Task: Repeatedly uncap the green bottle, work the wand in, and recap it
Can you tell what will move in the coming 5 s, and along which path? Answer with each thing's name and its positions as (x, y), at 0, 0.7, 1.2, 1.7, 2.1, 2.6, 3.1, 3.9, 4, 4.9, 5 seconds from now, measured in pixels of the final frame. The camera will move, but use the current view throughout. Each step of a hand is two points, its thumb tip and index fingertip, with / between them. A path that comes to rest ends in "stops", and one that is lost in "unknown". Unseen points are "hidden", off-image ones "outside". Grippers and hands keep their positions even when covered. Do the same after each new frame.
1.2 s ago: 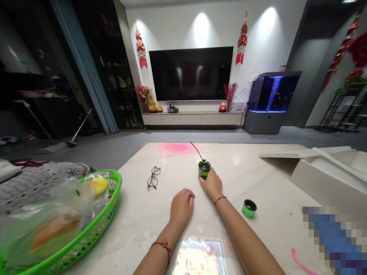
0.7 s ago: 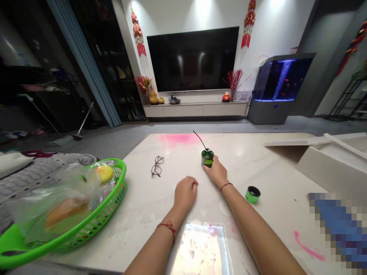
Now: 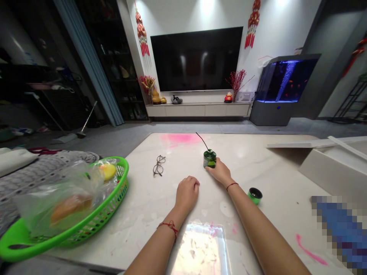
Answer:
thin black reed wand: (203, 141) (203, 141) (204, 144) (204, 144) (205, 144) (206, 145) (208, 144) (217, 142) stops
right hand: (207, 167)/(213, 161) (205, 166)/(214, 161) (206, 168)/(210, 158) (203, 168)/(212, 158) (204, 168)/(211, 160) (204, 162)/(214, 151) (208, 150)/(206, 149) (214, 156)/(213, 153) (214, 157)/(212, 154) (205, 165)/(210, 155) (205, 165)/(210, 156)

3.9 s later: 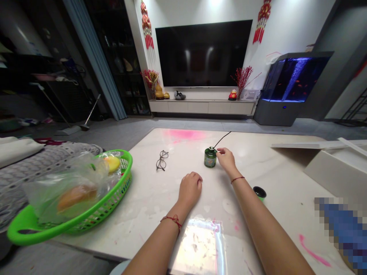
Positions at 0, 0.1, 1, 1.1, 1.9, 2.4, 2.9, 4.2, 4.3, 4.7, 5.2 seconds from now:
left hand: (198, 182)/(203, 183) (198, 182)/(203, 183) (199, 182)/(203, 182) (199, 182)/(203, 182) (201, 186)/(205, 184) (204, 195)/(205, 188) (205, 200)/(205, 191) (199, 178)/(200, 168) (201, 180)/(202, 160) (199, 185)/(202, 185) (195, 188)/(196, 195)
right hand: (218, 153)/(216, 150) (217, 154)/(216, 150) (208, 162)/(213, 152) (208, 162)/(213, 152) (214, 170)/(219, 161) (218, 189)/(219, 184) (227, 204)/(229, 200) (229, 185)/(222, 173) (238, 188)/(229, 162) (228, 179)/(231, 178) (219, 162)/(219, 164)

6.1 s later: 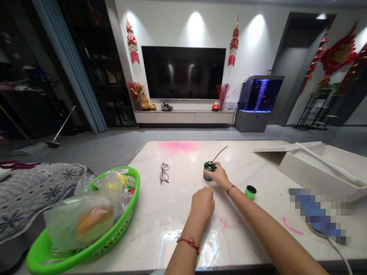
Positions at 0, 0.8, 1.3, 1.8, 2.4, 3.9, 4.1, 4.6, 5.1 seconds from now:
dark green glass bottle: (210, 170) (214, 184) stops
thin black reed wand: (219, 153) (229, 165) (229, 165) (225, 165) (230, 160) (235, 181) (237, 182) (245, 182) (245, 182)
shiny green bottle cap: (250, 192) (250, 192) (250, 192) (250, 192) (250, 192) (250, 192) (250, 192) (249, 192) (219, 166)
left hand: (210, 197)/(212, 196) (204, 188)/(203, 178) (206, 188)/(206, 183) (207, 190)/(207, 195) (208, 191)/(207, 194) (209, 193)/(209, 196) (209, 192)/(209, 196) (209, 192)/(209, 196) (210, 190)/(207, 181)
right hand: (205, 171)/(212, 164) (218, 176)/(215, 173) (217, 175)/(216, 175) (217, 175)/(215, 176) (221, 169)/(217, 169) (230, 181)/(225, 183) (230, 180)/(226, 183) (247, 190)/(249, 188) (221, 168)/(221, 158)

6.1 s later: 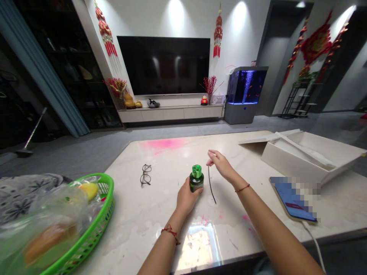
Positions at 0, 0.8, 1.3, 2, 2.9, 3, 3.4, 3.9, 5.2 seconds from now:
dark green glass bottle: (197, 183) (197, 183) (197, 183) (196, 183) (196, 179) (197, 179) (194, 176) (193, 167) (193, 167)
shiny green bottle cap: (197, 171) (197, 171) (197, 170) (197, 171) (197, 170) (197, 170) (194, 166) (193, 156) (192, 155)
left hand: (201, 189)/(195, 176) (202, 189)/(195, 177) (202, 189)/(195, 176) (201, 190)/(194, 178) (184, 189)/(186, 179) (184, 189)/(186, 180) (183, 188)/(185, 181) (183, 186)/(186, 183) (183, 174)/(176, 188)
right hand: (207, 155)/(206, 152) (203, 156)/(205, 154) (196, 173)/(194, 161) (194, 178)/(197, 160) (189, 187)/(198, 172) (189, 186)/(199, 172) (190, 184)/(195, 172) (194, 173)/(194, 161) (205, 170)/(205, 179)

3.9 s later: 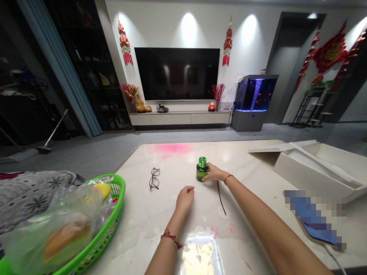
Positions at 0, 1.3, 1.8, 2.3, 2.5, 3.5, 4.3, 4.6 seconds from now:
left hand: (192, 192)/(195, 189) (194, 180)/(186, 194) (193, 177)/(189, 195) (189, 181)/(194, 204) (192, 179)/(198, 199) (183, 182)/(188, 187) stops
right hand: (203, 180)/(203, 167) (216, 178)/(216, 187) (220, 173)/(225, 186) (225, 175)/(227, 197) (216, 174)/(221, 191) (203, 171)/(207, 161) (199, 165)/(201, 162) (199, 165)/(202, 161)

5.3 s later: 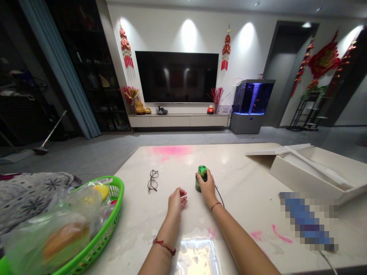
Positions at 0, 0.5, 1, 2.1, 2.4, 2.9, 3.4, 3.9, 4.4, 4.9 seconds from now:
dark green glass bottle: (200, 183) (201, 186) (203, 189) (204, 195) (205, 197) (206, 199) (206, 198) stops
shiny green bottle cap: (202, 171) (204, 174) (205, 176) (206, 181) stops
left hand: (183, 188)/(183, 192) (186, 190)/(187, 194) (186, 191)/(187, 194) (186, 191)/(187, 194) (186, 190)/(187, 194) (193, 196)/(193, 194) (208, 204)/(203, 191) (211, 203)/(204, 189) stops
right hand: (198, 174)/(202, 168) (199, 177)/(204, 170) (200, 180)/(205, 172) (201, 186)/(205, 179) (201, 188)/(205, 181) (201, 190)/(204, 185) (201, 192)/(207, 177) (203, 188)/(205, 179) stops

